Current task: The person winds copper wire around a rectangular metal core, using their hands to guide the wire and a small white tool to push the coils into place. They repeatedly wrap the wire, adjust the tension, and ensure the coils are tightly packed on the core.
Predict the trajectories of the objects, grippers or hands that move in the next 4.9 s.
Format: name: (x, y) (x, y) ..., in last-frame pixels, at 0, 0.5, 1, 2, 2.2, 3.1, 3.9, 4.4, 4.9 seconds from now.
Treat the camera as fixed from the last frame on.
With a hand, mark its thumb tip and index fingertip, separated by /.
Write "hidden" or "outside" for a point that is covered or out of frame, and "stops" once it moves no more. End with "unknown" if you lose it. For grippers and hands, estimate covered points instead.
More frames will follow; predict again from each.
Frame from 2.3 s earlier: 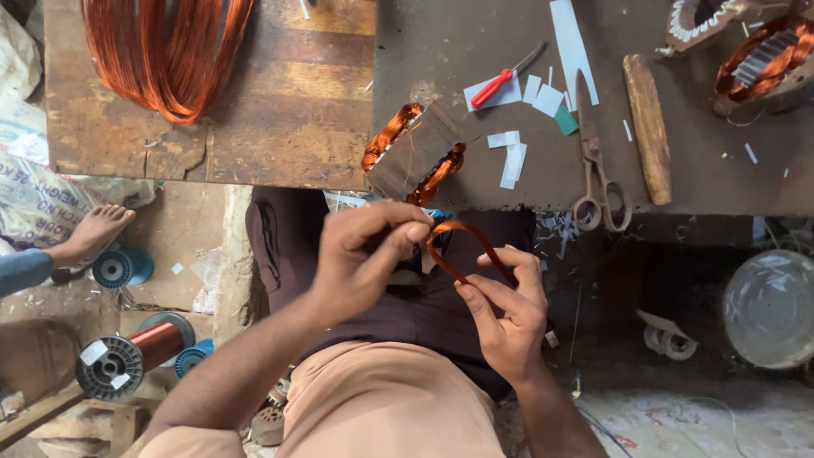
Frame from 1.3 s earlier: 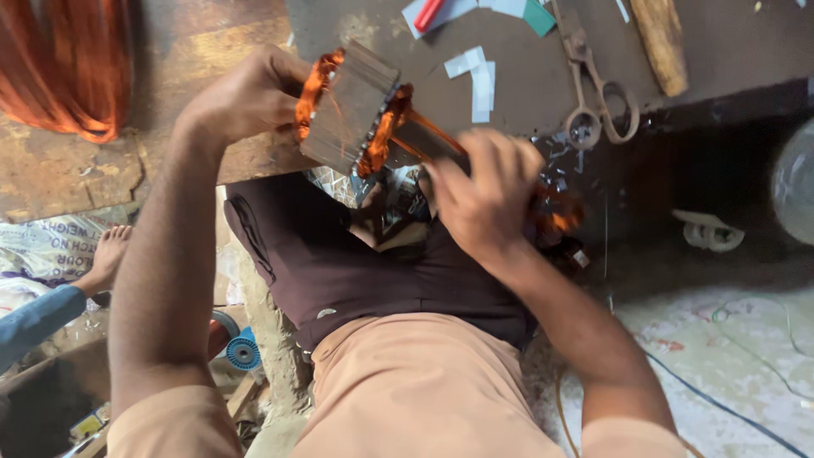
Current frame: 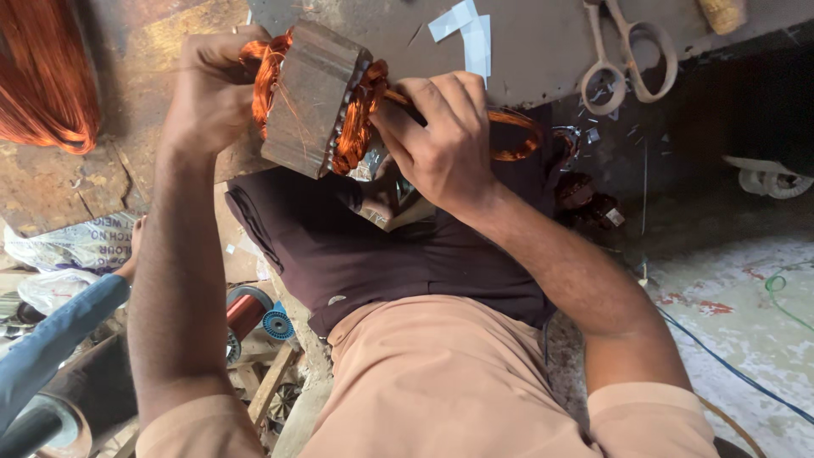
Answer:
looped copper wire coil: (439, 114) (434, 116) (436, 115) (438, 113) (428, 109) (430, 126) (422, 119) stops
white insulation paper strip: (478, 43) (478, 43) (478, 43) (478, 43) (478, 43) (517, 83) (444, 217) (436, 270) (395, 120)
left hand: (291, 81)/(280, 84) (289, 81)/(279, 77) (284, 70)/(284, 65) (289, 69)/(279, 72) (290, 60)/(279, 41) (294, 65)/(278, 37) (423, 228)/(425, 208) (429, 281)/(415, 256) (255, 118)/(259, 115)
right hand: (371, 115)/(375, 104) (384, 114)/(381, 101) (384, 113)/(382, 99) (386, 110)/(380, 97) (393, 120)/(383, 107) (510, 137)/(525, 103) (446, 229)/(455, 204) (435, 270)/(441, 258) (397, 127)/(400, 116)

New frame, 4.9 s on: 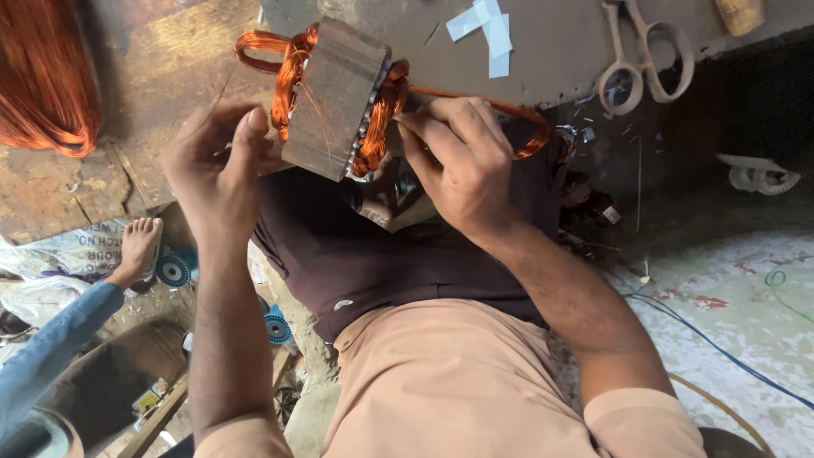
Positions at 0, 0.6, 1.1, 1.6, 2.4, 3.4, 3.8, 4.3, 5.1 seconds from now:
metal stator core with copper windings: (336, 100) (341, 103) (338, 102) (330, 102) (348, 101) (359, 95) stops
looped copper wire coil: (439, 107) (455, 105) (463, 100) (464, 110) (466, 131) (445, 150) (448, 152) stops
left hand: (256, 117)/(259, 113) (308, 76)/(301, 67) (304, 71)/(295, 79) (299, 71)/(295, 74) (208, 44)/(216, 41) (286, 81)/(296, 72) (312, 103)/(331, 80) (303, 105)/(329, 83) (326, 92)/(328, 55)
right hand: (403, 125)/(407, 113) (400, 123)/(409, 113) (404, 121)/(403, 108) (393, 154)/(391, 119) (346, 184)/(359, 157) (421, 141)/(426, 126) (415, 148)/(416, 131) (421, 143)/(421, 131) (418, 132)/(416, 123)

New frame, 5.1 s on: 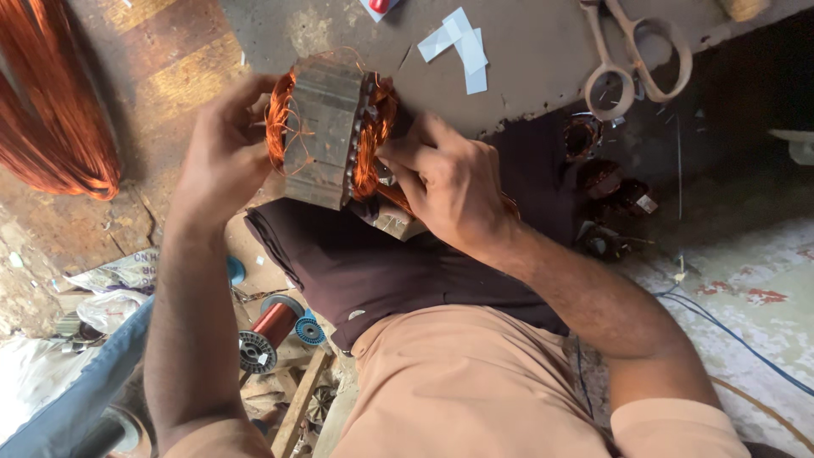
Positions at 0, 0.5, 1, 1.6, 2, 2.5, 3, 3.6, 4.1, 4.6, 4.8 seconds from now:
looped copper wire coil: (403, 195) (409, 229) (425, 202) (406, 222) stops
white insulation paper strip: (464, 39) (464, 39) (464, 39) (458, 22) (480, 174) (426, 250) (412, 289) (389, 167) stops
left hand: (300, 127)/(299, 91) (304, 117)/(310, 89) (300, 119)/(304, 100) (283, 115)/(275, 73) (275, 251)/(271, 243) (416, 264)/(417, 236) (409, 289)/(393, 275) (212, 173)/(219, 182) (233, 161)/(237, 171) (241, 103)/(235, 105) (275, 90)/(271, 89)
right hand: (389, 159)/(385, 151) (396, 187)/(369, 165) (489, 204)/(488, 195) (453, 117)/(470, 53) (498, 173)/(511, 161) (437, 261)/(443, 235) (423, 290)/(427, 278) (397, 174)/(402, 164) (393, 174)/(400, 167) (391, 174)/(398, 167) (386, 175)/(397, 166)

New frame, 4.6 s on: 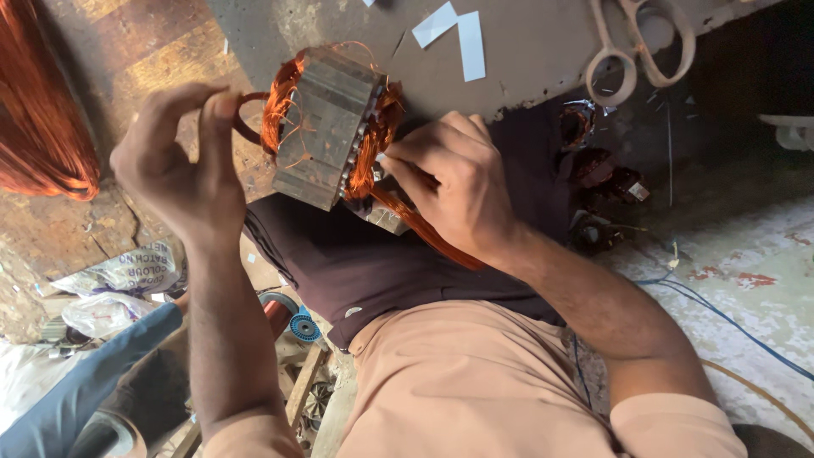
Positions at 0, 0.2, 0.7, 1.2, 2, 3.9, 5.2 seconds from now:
metal stator core with copper windings: (326, 129) (322, 126) (319, 123) (316, 119) (273, 93) hidden (209, 129)
looped copper wire coil: (407, 216) (407, 216) (401, 209) (406, 195) (428, 147) (468, 146) (475, 132)
left hand: (226, 85)/(219, 88) (262, 72)/(258, 71) (290, 97)/(288, 91) (204, 52)/(148, 27) (288, 111)/(188, 17) unknown
right hand: (385, 161)/(392, 154) (380, 162)/(392, 153) (402, 175)/(381, 158) (435, 175)/(429, 160) (547, 184)/(532, 181) (609, 187)/(613, 175) (533, 150)/(507, 127)

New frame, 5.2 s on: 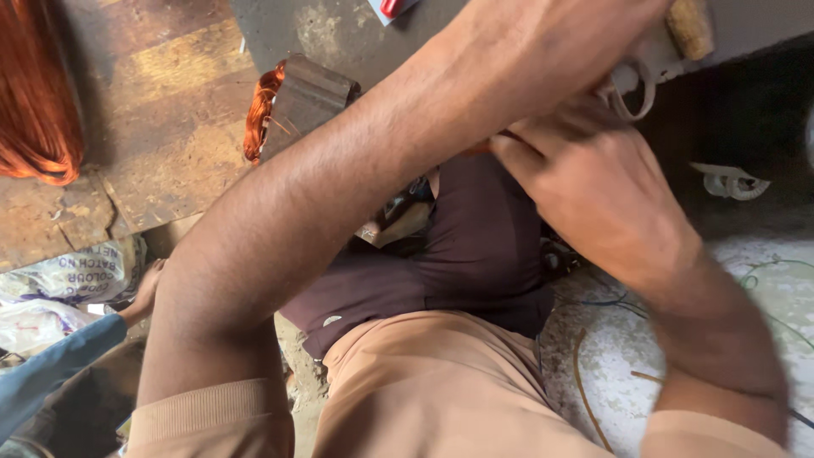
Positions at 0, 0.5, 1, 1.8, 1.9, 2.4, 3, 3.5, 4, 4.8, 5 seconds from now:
metal stator core with copper windings: (303, 104) (303, 104) (303, 104) (321, 130) (325, 133) (320, 126) (313, 121) stops
looped copper wire coil: (486, 142) (481, 84) (435, 156) (418, 158) (420, 160) (416, 152) (410, 138) (408, 139) (405, 135) (397, 127) (398, 125)
right hand: (537, 161)/(516, 139) (487, 94)/(462, 71) (396, 185)/(397, 181) (386, 167)/(386, 161) (385, 166)/(386, 161) (385, 169)/(398, 166) (384, 150)/(388, 148) (375, 155)/(399, 156) (370, 157)/(404, 170) (370, 148)/(397, 156) (372, 147)/(395, 149)

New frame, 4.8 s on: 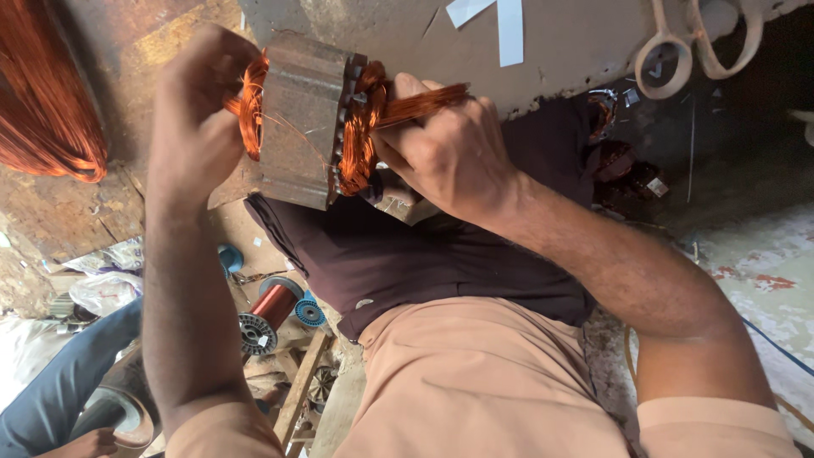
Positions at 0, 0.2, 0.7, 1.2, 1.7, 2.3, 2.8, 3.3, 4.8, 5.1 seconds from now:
metal stator core with copper windings: (303, 121) (303, 121) (301, 121) (303, 119) (304, 115) (310, 131) (314, 129) (320, 113) (314, 116) (310, 117)
looped copper wire coil: (407, 109) (407, 108) (403, 98) (407, 104) (404, 107) (408, 104) (407, 102) (411, 91) (418, 150) (402, 171)
left hand: (270, 93)/(263, 72) (286, 98)/(269, 70) (273, 101)/(263, 64) (262, 93)/(258, 77) (274, 115)/(275, 76) (276, 140)/(280, 86) (263, 126)/(253, 94) (265, 112)/(242, 59) (273, 132)/(294, 110) (278, 135)/(297, 107)
right hand: (377, 137)/(408, 143) (380, 136)/(406, 136) (401, 110)/(427, 129) (380, 130)/(407, 142) (389, 134)/(391, 112) (370, 111)/(400, 115) (358, 203)/(378, 180) (406, 155)/(394, 136) (441, 130)/(439, 108) (396, 142)/(393, 134)

